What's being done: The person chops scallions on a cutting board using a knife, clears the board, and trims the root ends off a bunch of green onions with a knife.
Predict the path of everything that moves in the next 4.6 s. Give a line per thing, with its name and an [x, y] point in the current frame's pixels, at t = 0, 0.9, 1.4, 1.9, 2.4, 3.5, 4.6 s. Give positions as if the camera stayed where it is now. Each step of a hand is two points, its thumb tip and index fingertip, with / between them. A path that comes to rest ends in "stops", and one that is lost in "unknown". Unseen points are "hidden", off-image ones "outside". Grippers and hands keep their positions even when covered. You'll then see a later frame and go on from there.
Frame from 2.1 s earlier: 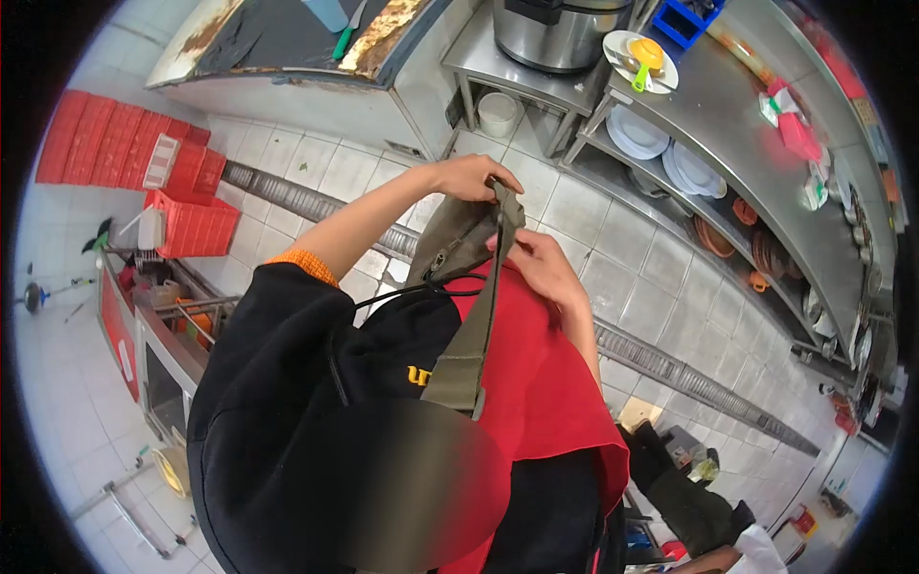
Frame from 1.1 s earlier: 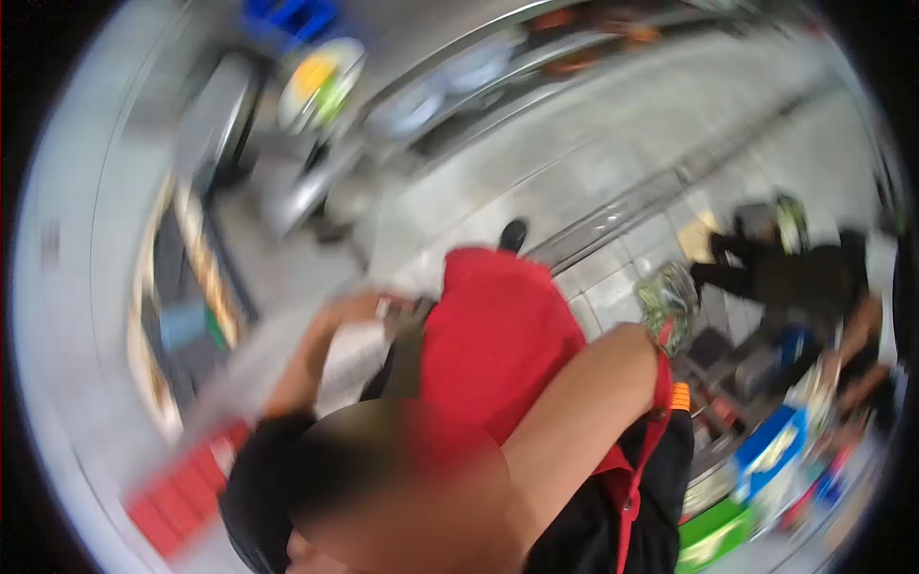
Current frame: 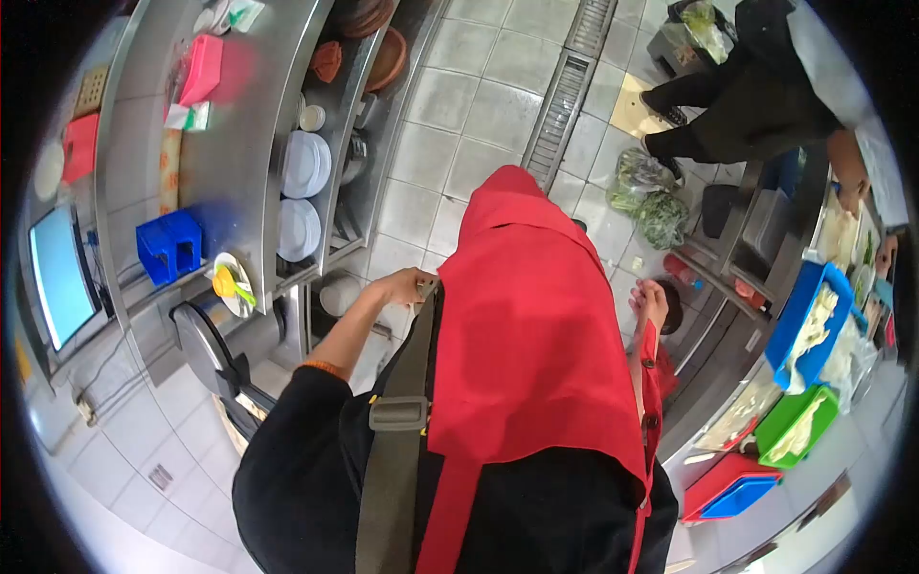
left hand: [424, 298]/[435, 284] [556, 80]/[565, 78] [645, 184]/[642, 178] [631, 231]/[631, 217] [629, 229]/[626, 212] [616, 156]/[611, 146] unknown
right hand: [647, 279]/[644, 277] [689, 234]/[688, 231] [663, 323]/[660, 319] [656, 329]/[650, 330] [656, 334]/[648, 336] [664, 312]/[655, 315] [628, 76]/[631, 84]

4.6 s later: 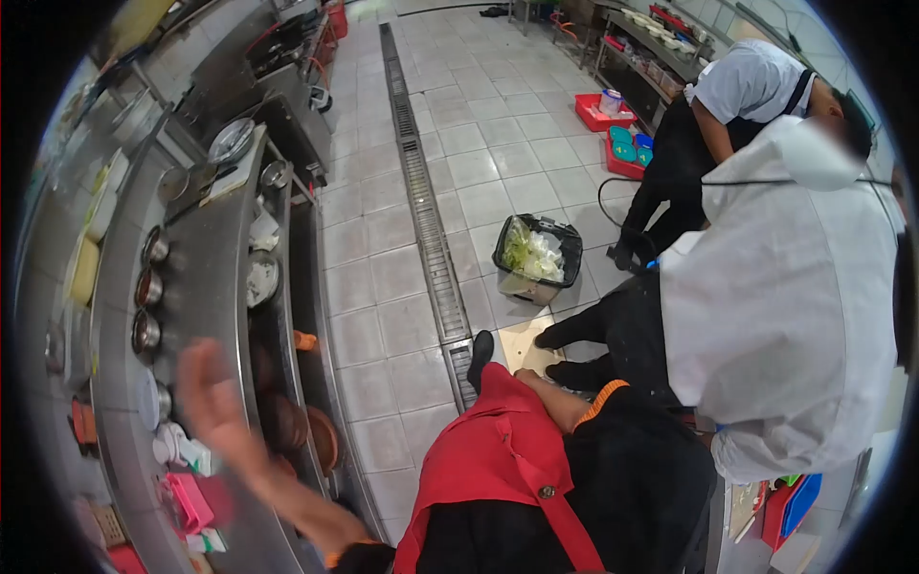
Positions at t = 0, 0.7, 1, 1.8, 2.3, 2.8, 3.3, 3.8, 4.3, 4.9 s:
left hand: [238, 398]/[211, 364] [222, 30]/outside [250, 9]/outside [360, 181]/[356, 196] [385, 137]/[389, 152] [416, 91]/[412, 98] [400, 111]/[417, 102] [413, 109]/[418, 112] [412, 120]/[416, 123] outside
right hand: [503, 383]/[509, 380] [488, 298]/[498, 302] [440, 216]/[445, 220] [351, 50]/[351, 61] [431, 98]/[427, 102] [420, 98]/[426, 97] [447, 98]/[450, 101] [437, 69]/[435, 63] [449, 61]/[449, 62] [602, 119]/[609, 128]

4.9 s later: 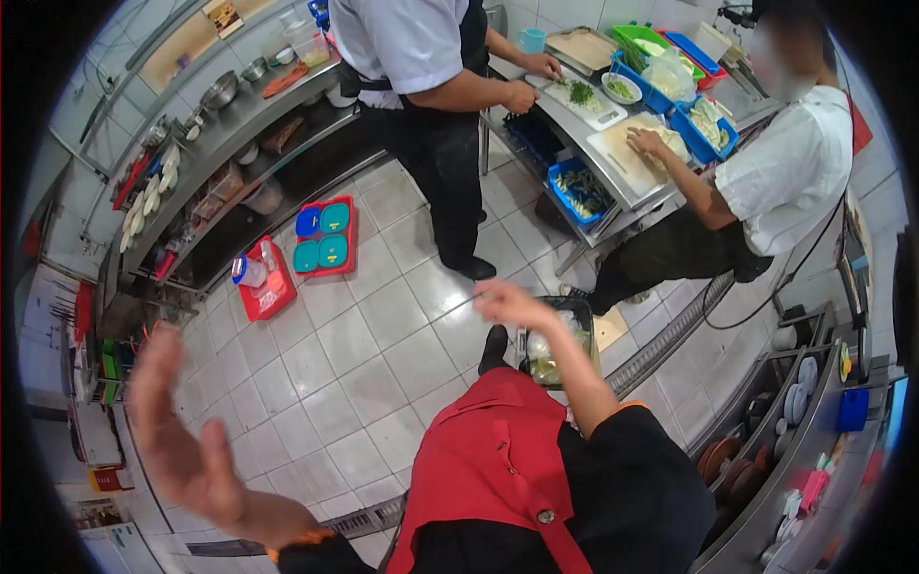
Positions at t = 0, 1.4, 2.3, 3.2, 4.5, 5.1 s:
green-handled knife: hidden [602, 119] [602, 119] [602, 119] [602, 99] [587, 60]
left hand: [219, 432]/[159, 366] [394, 68]/[407, 61] [520, 80]/[527, 80] [565, 95]/[562, 95] [572, 72]/[579, 72] [590, 49]/[592, 56]
right hand: [479, 299]/[477, 286] [491, 265]/[489, 262] [574, 189]/[572, 190] [661, 111]/[663, 110] [587, 107]/[581, 110] [572, 68]/[567, 73]

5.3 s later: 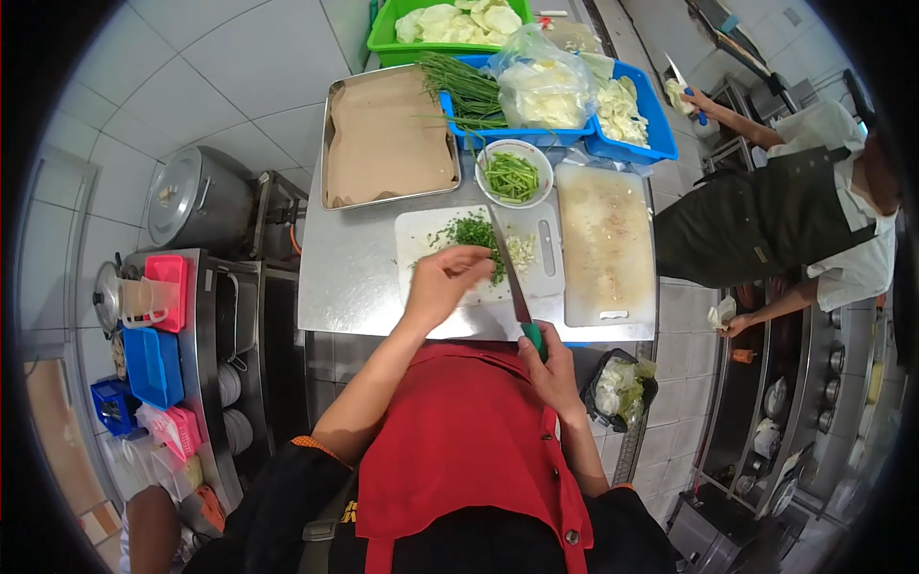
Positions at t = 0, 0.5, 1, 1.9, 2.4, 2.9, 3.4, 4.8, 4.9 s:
green-handled knife: [517, 291] [479, 306] [474, 311] [476, 315] [472, 310] [475, 317] [469, 308] [473, 313] [474, 317]
small bunch of scallion stalks: [419, 264] [439, 263] [439, 264] [436, 262] [433, 265] [427, 269] stops
left hand: [480, 264]/[477, 250] [443, 273]/[440, 253] [440, 268]/[438, 262] [393, 266]/[373, 242] [437, 268]/[434, 257] [435, 265]/[431, 261] [430, 267]/[429, 262] stops
right hand: [528, 336]/[528, 326] [494, 341]/[501, 329] [484, 344]/[492, 329] [490, 353]/[499, 349] [486, 347]/[497, 342] [494, 356]/[504, 350] [486, 346]/[497, 338] [494, 354]/[504, 348] [495, 354]/[504, 348]

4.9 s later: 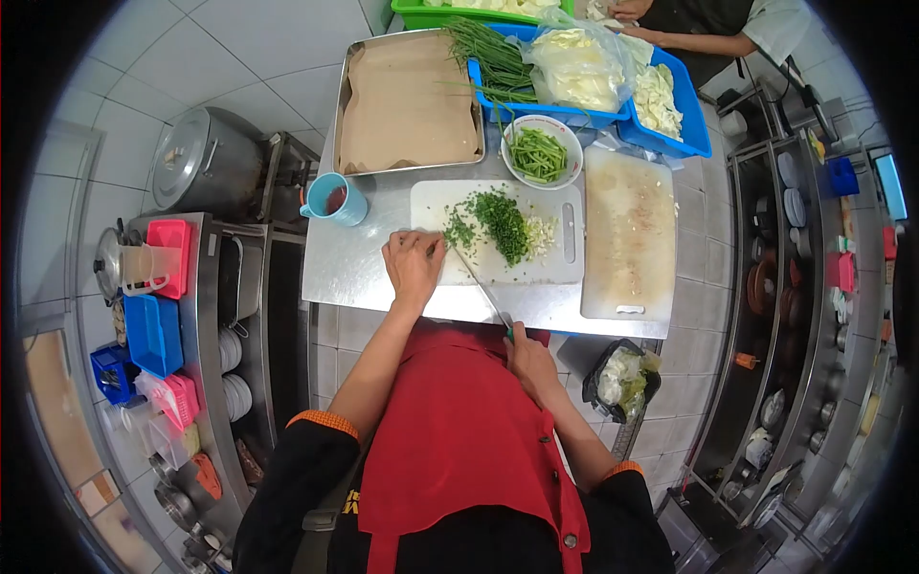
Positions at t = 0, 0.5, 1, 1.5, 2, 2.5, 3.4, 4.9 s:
green-handled knife: [488, 298] [477, 286] [480, 289] [489, 289] [490, 260] [550, 216] [602, 264] [615, 286]
light blue plastic mug: [336, 199] [336, 199] [336, 199] [336, 199] [336, 199] [336, 199] [334, 202] [499, 344]
small bunch of scallion stalks: [435, 244] [433, 241] [428, 245] [398, 238] [677, 352] hidden hidden hidden
left hand: [441, 243]/[438, 239] [437, 245]/[436, 242] [435, 245]/[433, 241] [412, 230]/[410, 226] [681, 366]/[685, 357] [662, 286]/[679, 256] [345, 221]/[294, 163] [464, 428]/[467, 400]
right hand: [506, 339]/[516, 333] [494, 328]/[504, 317] [496, 329]/[507, 321] [516, 327]/[522, 313] [521, 296]/[526, 280] [623, 272]/[632, 253] [605, 308]/[618, 296] [503, 372]/[529, 347]

